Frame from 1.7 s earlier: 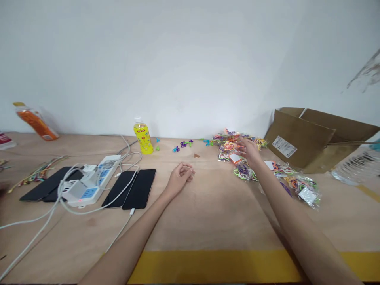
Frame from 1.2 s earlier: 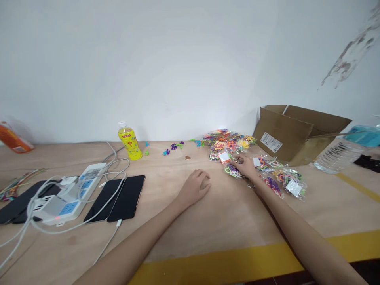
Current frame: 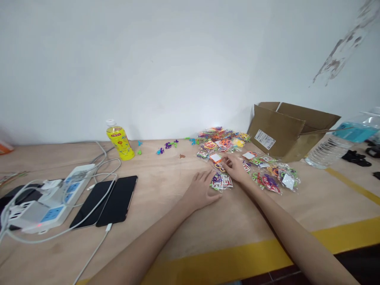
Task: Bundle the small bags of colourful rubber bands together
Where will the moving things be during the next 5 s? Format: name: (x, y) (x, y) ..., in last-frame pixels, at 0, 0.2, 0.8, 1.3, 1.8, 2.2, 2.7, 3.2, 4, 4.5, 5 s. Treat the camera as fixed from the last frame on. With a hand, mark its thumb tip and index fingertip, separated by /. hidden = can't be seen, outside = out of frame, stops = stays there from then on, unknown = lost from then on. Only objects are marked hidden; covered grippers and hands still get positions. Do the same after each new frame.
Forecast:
bag of green and purple bands: (218, 181) (217, 181) (208, 178) (197, 169) (195, 173) (196, 174) (198, 178) (197, 188) (186, 174) (169, 174) (161, 176)
bag of yellow and purple bands: hidden hidden (213, 170) (213, 168) (213, 173) (216, 177) (217, 177) (215, 179) (219, 171) stops
small purple plastic clip: (161, 150) (161, 150) (161, 150) (161, 150) (161, 150) (161, 150) (161, 150) (161, 150) (161, 150) (161, 150) (173, 158)
left hand: (221, 196)/(218, 174) (213, 188)/(217, 178) (202, 178)/(207, 177) (197, 169)/(198, 170) (203, 174)/(198, 173) (203, 174)/(198, 173) (204, 178)/(198, 175) (205, 180)/(202, 181) (188, 166)/(187, 166) (173, 166)/(177, 167) (167, 170)/(176, 164)
right hand: (222, 163)/(221, 161) (217, 166)/(217, 164) (216, 168)/(210, 164) (209, 171)/(211, 160) (215, 169)/(215, 173) (217, 170)/(220, 173) (218, 170)/(221, 174) (215, 171)/(217, 175) (221, 166)/(222, 160) unknown

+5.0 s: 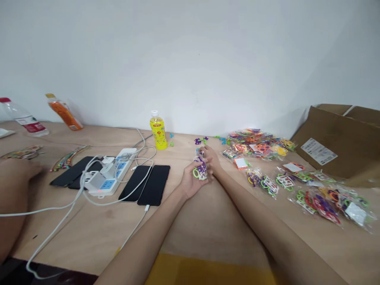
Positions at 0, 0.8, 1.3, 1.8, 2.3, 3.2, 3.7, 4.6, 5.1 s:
bag of green and purple bands: (200, 169) (208, 175) (210, 177) (212, 174) (210, 174) (220, 176) (219, 178) (250, 137) (265, 165)
small purple plastic clip: (202, 152) (219, 147) (212, 169) hidden hidden hidden hidden hidden hidden
left hand: (202, 163)/(211, 159) (215, 174)/(217, 162) (217, 180)/(219, 172) (213, 165)/(219, 166) (210, 164)/(207, 162) (206, 164)/(207, 164) (213, 166)/(205, 160) (213, 164)/(208, 162) (262, 202)/(266, 185)
right hand: (199, 154)/(196, 155) (223, 150)/(222, 149) (212, 167)/(210, 169) (214, 165)/(212, 163) (213, 163)/(213, 164) (224, 160)/(220, 163) (214, 166)/(214, 165) (251, 136)/(253, 140) (244, 156)/(246, 157)

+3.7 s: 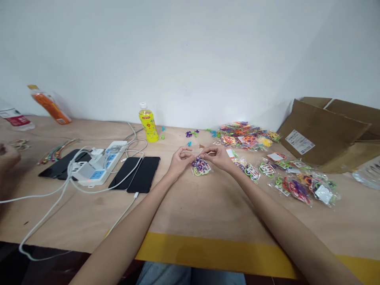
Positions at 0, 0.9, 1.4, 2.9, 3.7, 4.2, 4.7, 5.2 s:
bag of green and purple bands: (201, 165) (230, 127) (242, 153) stops
bag of green, white and red bands: (252, 172) (252, 172) (252, 172) (201, 176) (209, 179) (201, 170) (195, 153) (173, 151)
bag of yellow and purple bands: (240, 166) (240, 166) (240, 166) (204, 166) (205, 162) (210, 167) stops
left hand: (198, 156)/(192, 151) (198, 154)/(196, 153) (243, 188)/(247, 173) (200, 174)/(200, 158) (202, 165)/(201, 166) (197, 157)/(192, 147) (197, 158)/(192, 147) (178, 147)/(178, 147)
right hand: (199, 156)/(200, 156) (235, 128)/(238, 132) (230, 148)/(233, 149) (205, 163)/(204, 160) (207, 161)/(209, 158) (213, 159)/(211, 147) (196, 145)/(200, 148) (190, 148)/(186, 144)

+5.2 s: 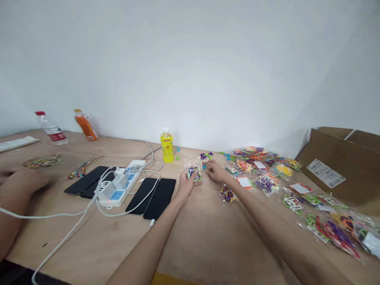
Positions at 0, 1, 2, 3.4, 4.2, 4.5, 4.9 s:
bag of green, white and red bands: (193, 173) (206, 179) (211, 188) (213, 189) (215, 196) (213, 178) (214, 182)
small blue plastic clip: (204, 167) (222, 160) (217, 171) (217, 186) (217, 189) (215, 173) (216, 175)
left hand: (199, 169)/(196, 169) (213, 180)/(206, 168) (214, 183)/(214, 181) (216, 184)/(215, 187) (218, 187)/(215, 187) (212, 175)/(209, 166) (219, 182)/(213, 173)
right hand: (207, 170)/(203, 165) (220, 154)/(222, 161) (215, 167)/(217, 169) (217, 181)/(212, 185) (225, 191)/(221, 191) (218, 177)/(220, 177) (217, 166)/(217, 158)

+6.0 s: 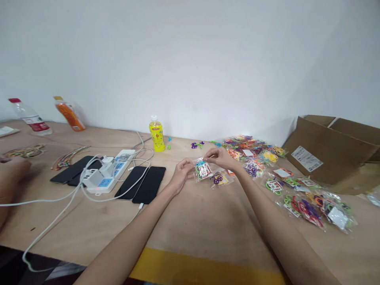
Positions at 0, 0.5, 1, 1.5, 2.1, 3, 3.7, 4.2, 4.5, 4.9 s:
bag of green, white and red bands: (203, 169) (229, 138) (229, 144) hidden hidden hidden hidden hidden hidden hidden
bag of yellow and purple bands: (220, 179) (220, 179) (221, 180) (216, 176) (217, 178) (206, 185) (214, 184) stops
small green plastic clip: (201, 146) (201, 146) (201, 146) (198, 147) (215, 166) (220, 172) (217, 176) (220, 183) (218, 183) hidden
left hand: (196, 163)/(192, 166) (210, 178)/(208, 167) (212, 194)/(218, 179) (214, 188)/(215, 187) (217, 190)/(221, 178) (209, 170)/(209, 174) (215, 172)/(223, 174) (218, 177)/(225, 176) (218, 175)/(226, 176) (216, 172)/(224, 174)
right hand: (205, 160)/(205, 161) (236, 138)/(238, 137) (208, 163)/(206, 159) (203, 153)/(199, 150) (223, 170)/(222, 166) (227, 180)/(222, 178) (226, 182)/(219, 179) (227, 184)/(218, 181) (222, 184)/(215, 182) (225, 179)/(226, 173)

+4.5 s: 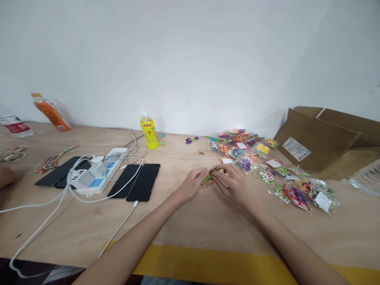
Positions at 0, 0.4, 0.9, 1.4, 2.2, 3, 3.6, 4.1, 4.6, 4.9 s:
bag of yellow and purple bands: (207, 179) (207, 181) (211, 181) (213, 184) (215, 184) (215, 184) (244, 142) (248, 145) stops
bag of red and purple bands: (297, 197) (297, 197) (297, 197) (297, 197) (297, 197) (297, 197) (297, 197) (297, 196) (271, 178) (227, 179)
left hand: (212, 170)/(220, 170) (210, 166)/(217, 168) (213, 174)/(211, 167) (210, 173)/(206, 169) (207, 172)/(204, 176) (212, 181)/(206, 169) (210, 172)/(208, 168) (215, 180)/(213, 182) (217, 180)/(214, 180) (218, 179)/(219, 173)
right hand: (216, 178)/(209, 177) (218, 173)/(220, 167) (217, 172)/(219, 173) (219, 173)/(219, 172) (217, 173)/(217, 173) (213, 179)/(215, 176) (249, 152)/(246, 154) (295, 202)/(302, 192) (277, 190)/(273, 187) (234, 187)/(228, 186)

